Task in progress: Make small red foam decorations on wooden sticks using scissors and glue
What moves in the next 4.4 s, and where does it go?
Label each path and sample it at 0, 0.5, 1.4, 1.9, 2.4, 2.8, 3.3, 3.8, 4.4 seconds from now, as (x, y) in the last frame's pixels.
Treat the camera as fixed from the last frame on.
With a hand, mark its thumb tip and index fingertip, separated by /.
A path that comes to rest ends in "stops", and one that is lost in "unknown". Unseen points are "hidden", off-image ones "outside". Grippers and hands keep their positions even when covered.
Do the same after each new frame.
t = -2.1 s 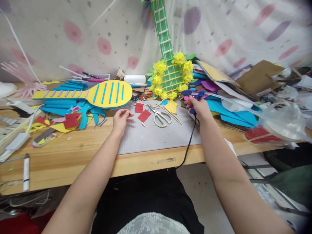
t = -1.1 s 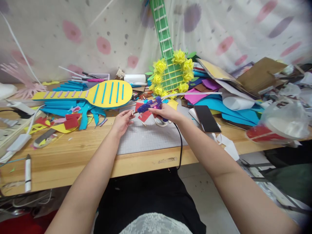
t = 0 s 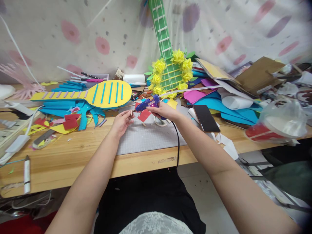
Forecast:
blue hot glue gun: (151, 103) (151, 102) (163, 97) (184, 104) (181, 106) stops
red foam rectangle: (144, 116) (144, 116) (144, 116) (144, 116) (144, 116) (144, 116) (143, 118) (152, 115) (159, 113)
right hand: (146, 108)/(155, 113) (147, 107)/(155, 112) (158, 101)/(160, 108) (179, 107)/(181, 107) (177, 113)/(184, 108) (156, 117)/(158, 116) (146, 116)/(144, 113) (151, 111)/(151, 112) (157, 109)/(157, 110)

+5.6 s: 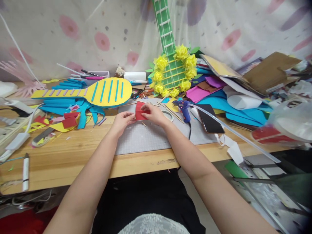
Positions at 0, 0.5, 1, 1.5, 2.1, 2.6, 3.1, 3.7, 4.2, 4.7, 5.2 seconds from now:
red foam rectangle: (140, 114) (140, 115) (140, 115) (140, 114) (140, 114) (140, 115) (136, 107) (127, 111) (128, 112) (137, 107) (138, 107)
left hand: (138, 115)/(135, 115) (138, 116)/(136, 116) (138, 116)/(135, 116) (138, 116)/(136, 115) (137, 116)/(133, 112) (136, 116)/(128, 113) (131, 110)/(124, 111) (130, 110)/(124, 110) (131, 112)/(123, 111) (131, 110)/(127, 110) (135, 111)/(131, 109)
right hand: (143, 114)/(141, 110) (143, 114)/(140, 111) (144, 114)/(140, 111) (143, 114)/(140, 111) (142, 114)/(139, 110) (140, 114)/(139, 110) (134, 112)/(139, 105) stops

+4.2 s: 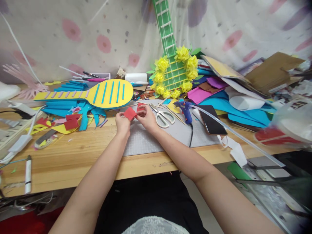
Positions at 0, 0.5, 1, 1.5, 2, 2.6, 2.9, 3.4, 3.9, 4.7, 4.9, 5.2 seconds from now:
red foam rectangle: (130, 114) (139, 108) (140, 109) (140, 109) (140, 109) (139, 109) (138, 108) (140, 107) (140, 108) (130, 110) (131, 111) (133, 112)
left hand: (133, 113)/(125, 113) (133, 111)/(129, 111) (137, 112)/(133, 111) (135, 112)/(127, 113) (136, 112)/(125, 113) (136, 111)/(126, 114) (135, 111)/(126, 114) (135, 108)/(131, 111) (137, 111)/(135, 111) (131, 111)/(130, 111) (132, 113)/(130, 112) (132, 113)/(128, 114)
right hand: (135, 115)/(139, 109) (136, 111)/(144, 108) (135, 114)/(141, 109) (139, 109)/(145, 106) (139, 110)/(145, 107) (139, 110)/(144, 106) (134, 115)/(141, 107) (135, 114)/(144, 107) (134, 115)/(143, 107) (160, 118)/(165, 116) (162, 115)/(166, 116) (156, 117)/(160, 112)

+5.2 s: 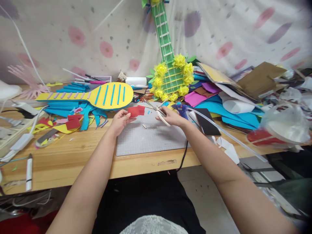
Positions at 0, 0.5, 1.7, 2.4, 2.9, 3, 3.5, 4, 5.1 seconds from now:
white-handled scissors: (158, 113) (155, 116) (152, 117) (147, 118) (148, 117) (148, 116) (153, 114) (161, 113) (161, 113)
red foam rectangle: (133, 112) (136, 116) (136, 118) (135, 120) (136, 120) (136, 120) (131, 114) (137, 117) (139, 117)
left hand: (132, 114)/(128, 115) (134, 117)/(129, 117) (135, 119)/(131, 119) (135, 119)/(134, 119) (135, 119)/(134, 119) (135, 119)/(133, 119) (131, 114)/(129, 114) (137, 116)/(135, 116) (139, 115)/(139, 116)
right hand: (155, 118)/(158, 114) (155, 122)/(157, 122) (154, 123)/(159, 123) (147, 123)/(152, 122) (148, 124)/(153, 121) (148, 122)/(153, 121) (155, 116)/(157, 115) (134, 114)/(135, 108) (139, 115)/(136, 107)

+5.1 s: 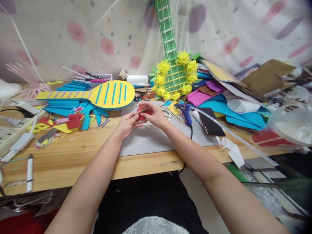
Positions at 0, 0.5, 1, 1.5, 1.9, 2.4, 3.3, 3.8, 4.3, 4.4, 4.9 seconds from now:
right hand: (141, 114)/(138, 106) (145, 111)/(140, 102) (138, 113)/(138, 116) (138, 114)/(141, 115) (139, 115)/(141, 114) (139, 113)/(141, 115) (139, 111)/(140, 111) (140, 110)/(140, 112) (139, 111)/(141, 112) (140, 110)/(142, 111) (145, 106)/(145, 107)

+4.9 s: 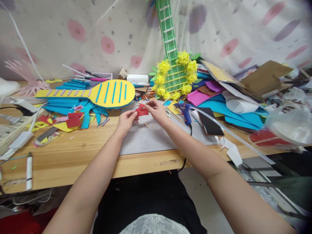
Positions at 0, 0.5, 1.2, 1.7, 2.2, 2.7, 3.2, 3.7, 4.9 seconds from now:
red foam rectangle: (142, 112) (139, 111) (141, 112) (141, 113) (140, 114) (139, 114) (138, 114) (134, 113) (139, 110)
right hand: (145, 105)/(146, 106) (140, 110)/(144, 105) (142, 110)/(143, 104) (143, 111)/(143, 105) (142, 113)/(141, 107) (138, 114)/(139, 109) (138, 112)/(139, 107) (135, 112)/(136, 107) (135, 116)/(141, 107)

